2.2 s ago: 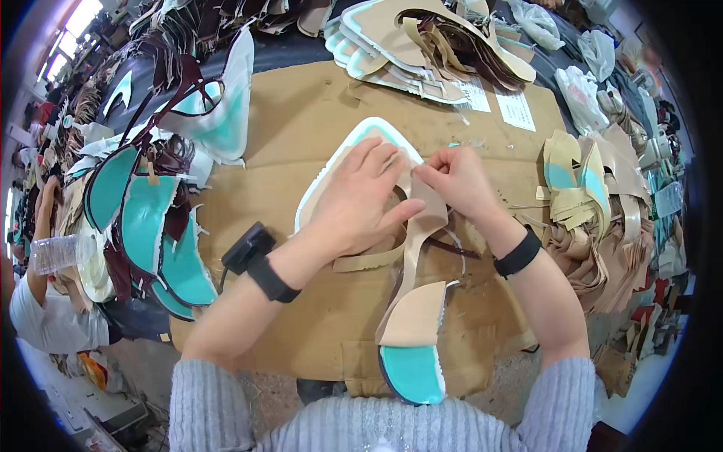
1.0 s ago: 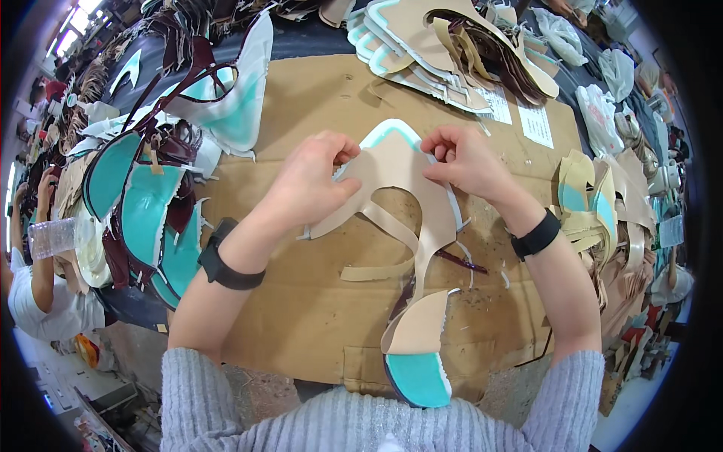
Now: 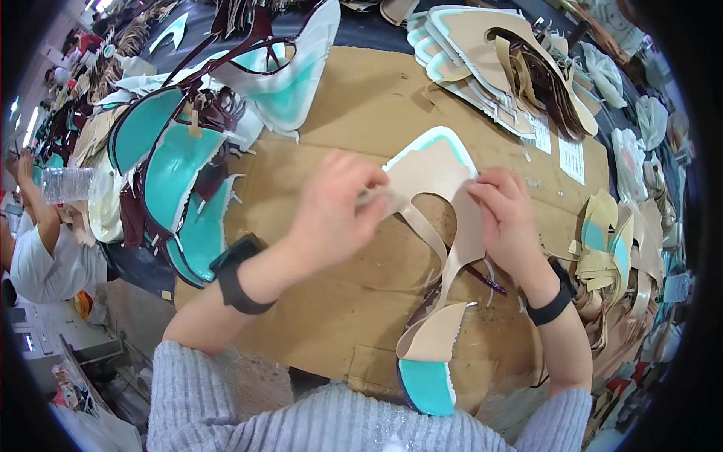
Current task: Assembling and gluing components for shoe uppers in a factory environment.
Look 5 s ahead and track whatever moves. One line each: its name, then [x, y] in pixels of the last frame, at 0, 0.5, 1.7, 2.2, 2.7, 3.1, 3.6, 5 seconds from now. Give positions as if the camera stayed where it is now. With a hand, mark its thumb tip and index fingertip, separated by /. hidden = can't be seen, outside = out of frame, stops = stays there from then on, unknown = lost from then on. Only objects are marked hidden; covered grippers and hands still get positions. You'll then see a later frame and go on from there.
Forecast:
beige shoe lining: [467, 224] [469, 227] [469, 234] [463, 235] [468, 196] [474, 223] [473, 226] [474, 228]
left hand: [383, 200]/[382, 190] [393, 182]/[406, 166] [338, 166]/[337, 156] [351, 235]/[364, 220] [470, 267]/[473, 247] [460, 237]/[457, 229] [412, 194]/[414, 178] [390, 193]/[393, 165]
right hand: [487, 206]/[474, 189] [496, 197]/[476, 176] [496, 236]/[498, 225] [485, 259]/[481, 242] [506, 204]/[503, 192] [499, 195]/[492, 198] [465, 184]/[472, 193] [466, 166]/[470, 171]

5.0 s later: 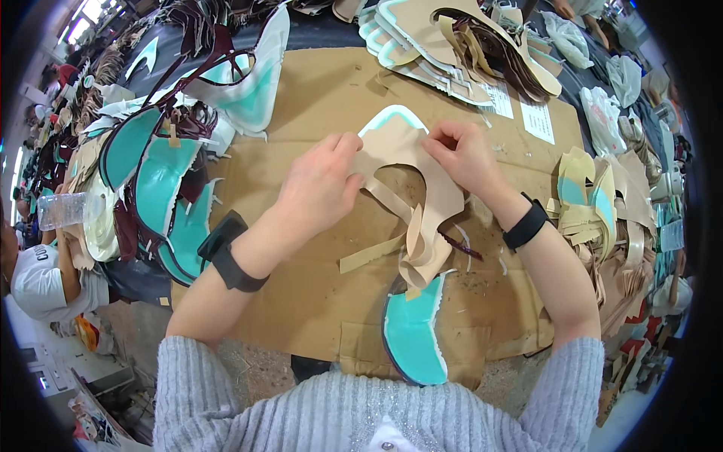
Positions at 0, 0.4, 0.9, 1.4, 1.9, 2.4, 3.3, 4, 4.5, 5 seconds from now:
beige shoe lining: [442, 198] [411, 217] [443, 196] [441, 194] [443, 194] [444, 193] [440, 200] [439, 205] stops
left hand: [356, 175]/[354, 148] [355, 163]/[367, 122] [357, 160]/[369, 115] [375, 157]/[368, 124] [399, 171]/[400, 141] [411, 159]/[410, 128] [417, 192]/[419, 152] [418, 205]/[437, 173] [425, 211]/[440, 183] [418, 211]/[443, 188]
right hand: [427, 141]/[432, 145] [419, 195]/[412, 188] [431, 150]/[433, 154] [432, 143]/[436, 151] [434, 145]/[440, 154] [436, 143]/[438, 150] [441, 170]/[449, 182] [450, 193]/[460, 207] [447, 205]/[454, 223] [476, 200]/[484, 211]

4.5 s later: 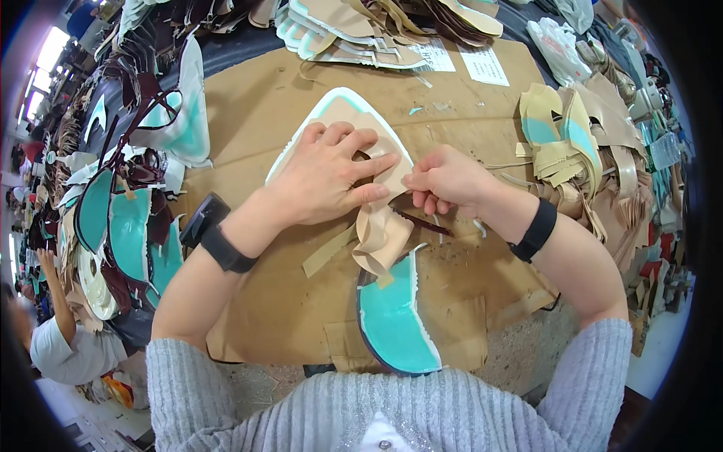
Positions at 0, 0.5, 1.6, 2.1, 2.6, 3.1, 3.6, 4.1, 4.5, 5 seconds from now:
beige shoe lining: [392, 181] [393, 182] [385, 188] [385, 197] [399, 171] [396, 171] [389, 179] [392, 187] [393, 183] [380, 171]
left hand: [378, 192]/[388, 159] [371, 194]/[393, 163] [367, 188]/[369, 141] [345, 166]/[342, 120] [331, 149]/[335, 115] [323, 190]/[324, 150] [302, 240]/[299, 237] [367, 246]/[359, 243] [371, 173]/[363, 192] [368, 142]/[371, 160]
right hand: [403, 179]/[415, 195] [433, 166]/[444, 175] [409, 179]/[383, 149] [382, 157]/[356, 129] [422, 135]/[382, 109] [402, 123]/[370, 96] [447, 187]/[421, 164] [443, 232]/[438, 216] [418, 234]/[437, 158] [444, 132]/[415, 133]

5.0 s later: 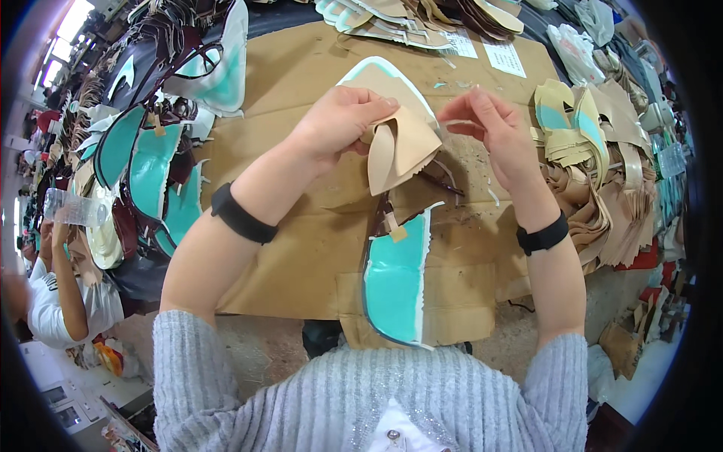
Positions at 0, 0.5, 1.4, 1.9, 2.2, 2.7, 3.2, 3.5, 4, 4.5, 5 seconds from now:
beige shoe lining: [404, 136] [415, 116] [431, 106] [440, 105] [430, 166] [412, 157] [413, 205] [439, 193] [405, 187] [435, 160] [428, 145]
left hand: [398, 100]/[399, 118] [333, 181]/[327, 176] [411, 93]/[407, 107] [414, 119]/[412, 126] [428, 143]/[428, 137] [379, 246]/[391, 234] [404, 187]/[420, 153] [403, 158]/[419, 150] [404, 168]/[412, 158] [379, 168]/[403, 157] [365, 189]/[393, 189]
right hand: [466, 99]/[440, 99] [447, 122]/[438, 104] [449, 100]/[453, 97] [478, 87]/[461, 70] [452, 158]/[439, 130] [405, 285]/[404, 222] [415, 262]/[408, 244] [480, 200]/[465, 179] [393, 287]/[379, 262] [511, 148]/[480, 132] [498, 126]/[474, 117]

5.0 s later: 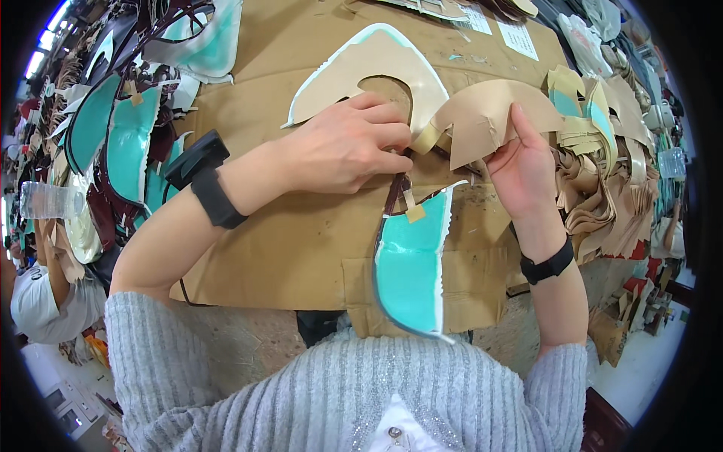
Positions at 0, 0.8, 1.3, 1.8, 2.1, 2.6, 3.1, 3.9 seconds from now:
beige shoe lining: [438, 119] [437, 115] [449, 123] [440, 116] [441, 128] [438, 143] [401, 140] [403, 109]
burgundy shoe upper with teal and white backing: [412, 262] [431, 263] [461, 266] [465, 261] [459, 272] [464, 256] [458, 234] [456, 226]
left hand: [373, 164]/[405, 164] [391, 255]/[442, 244] [415, 290]/[429, 211] [430, 299]/[435, 288] [412, 91]/[420, 57] [453, 104]/[442, 88] [419, 58]/[423, 39] [373, 114]/[395, 97]
right hand: [517, 106]/[492, 94] [518, 97]/[492, 85] [520, 89]/[493, 81] [511, 80]/[482, 74] [518, 87]/[487, 72] [539, 116]/[517, 80] [471, 185]/[438, 184] [484, 59]/[437, 55]

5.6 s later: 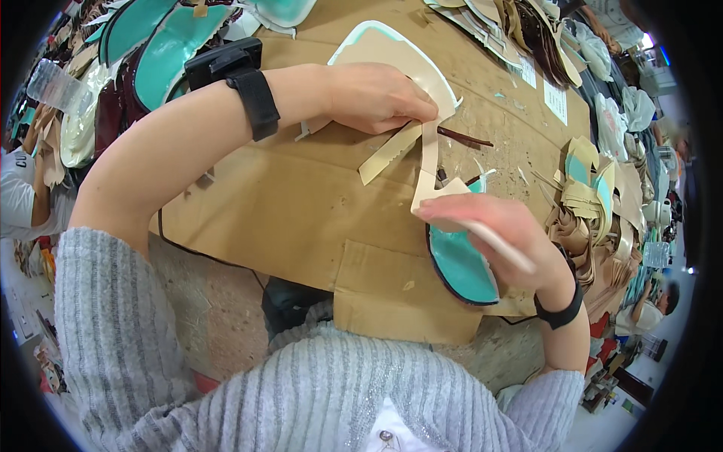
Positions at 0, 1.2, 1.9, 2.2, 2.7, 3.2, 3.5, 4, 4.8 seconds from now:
beige shoe lining: [429, 153] [427, 168] [457, 128] [452, 131] [426, 173] [428, 172] [425, 157] [425, 158] [442, 220]
burgundy shoe upper with teal and white backing: [459, 262] [459, 262] [459, 262] [459, 262] [459, 262] [459, 262] [459, 262] [475, 285] [472, 293]
left hand: [403, 120]/[426, 122] [397, 143]/[426, 143] [410, 143]/[435, 134] [409, 138]/[426, 134] [393, 152]/[424, 146] [398, 174]/[429, 162] [398, 236]/[425, 222] [401, 238]/[426, 226] [447, 190]/[452, 174]
right hand: [461, 231]/[447, 210] [455, 268]/[445, 249] [554, 127]/[526, 107] [553, 129]/[522, 109] [469, 260]/[456, 248] [466, 251]/[453, 245] [464, 253]/[448, 244] [461, 264]/[448, 245] [449, 228]/[458, 216]

